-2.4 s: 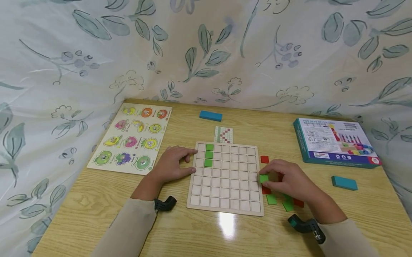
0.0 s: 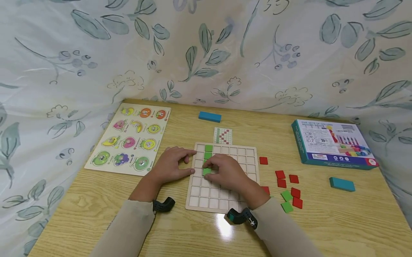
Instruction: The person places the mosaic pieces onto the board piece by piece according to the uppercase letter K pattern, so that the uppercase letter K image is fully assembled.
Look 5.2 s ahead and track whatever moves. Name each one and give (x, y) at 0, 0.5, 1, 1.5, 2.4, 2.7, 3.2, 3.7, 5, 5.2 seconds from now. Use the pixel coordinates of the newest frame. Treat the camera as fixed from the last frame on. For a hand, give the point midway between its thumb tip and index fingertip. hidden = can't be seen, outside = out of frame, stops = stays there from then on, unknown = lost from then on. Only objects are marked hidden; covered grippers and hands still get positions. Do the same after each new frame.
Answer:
right hand: (205, 173) (205, 175) (205, 175) (211, 174) (234, 182) (243, 189) (261, 199) (271, 202) stops

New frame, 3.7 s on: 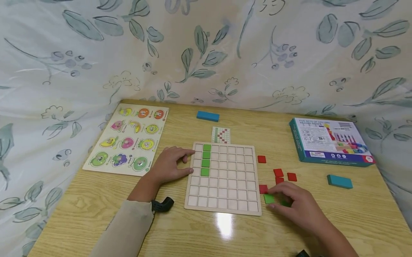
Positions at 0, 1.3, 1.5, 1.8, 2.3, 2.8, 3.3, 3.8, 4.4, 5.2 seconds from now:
green square mosaic tile: (269, 198) (269, 200) (269, 197) (264, 196) (254, 192) (240, 188) (226, 185) (214, 182) (206, 181) (204, 181)
right hand: (269, 200) (272, 201) (271, 200) (266, 199) (256, 195) (242, 191) (228, 188) (216, 185) (208, 183) (206, 184)

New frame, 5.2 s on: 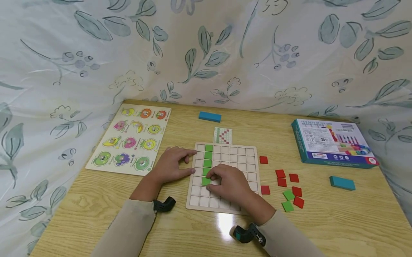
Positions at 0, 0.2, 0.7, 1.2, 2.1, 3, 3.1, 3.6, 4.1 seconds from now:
right hand: (208, 184) (208, 184) (209, 185) (216, 189) (242, 193) (277, 200) (281, 201) (291, 196) (289, 195)

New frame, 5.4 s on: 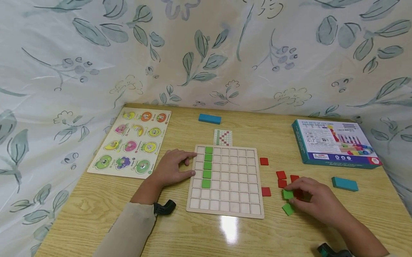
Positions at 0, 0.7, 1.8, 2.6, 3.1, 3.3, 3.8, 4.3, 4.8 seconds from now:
green square mosaic tile: (288, 194) (278, 193) (243, 193) (218, 192) (207, 193) stops
right hand: (288, 197) (278, 196) (242, 196) (217, 195) (206, 196) (206, 196) (204, 196) (204, 197) (215, 198)

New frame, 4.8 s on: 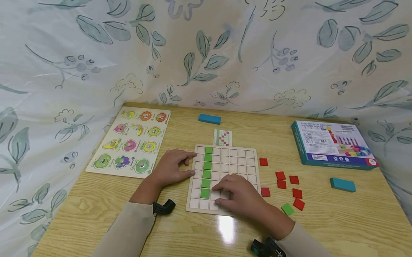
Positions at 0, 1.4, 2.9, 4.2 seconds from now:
green square mosaic tile: (288, 209) (288, 209) (286, 209) (246, 203)
right hand: (215, 198) (271, 207) (285, 212) (246, 206)

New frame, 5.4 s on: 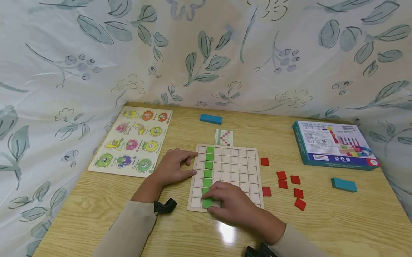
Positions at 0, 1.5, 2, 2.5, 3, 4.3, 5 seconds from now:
right hand: (207, 206) (206, 207) (207, 207) (203, 205) (206, 206) (262, 202) (297, 206)

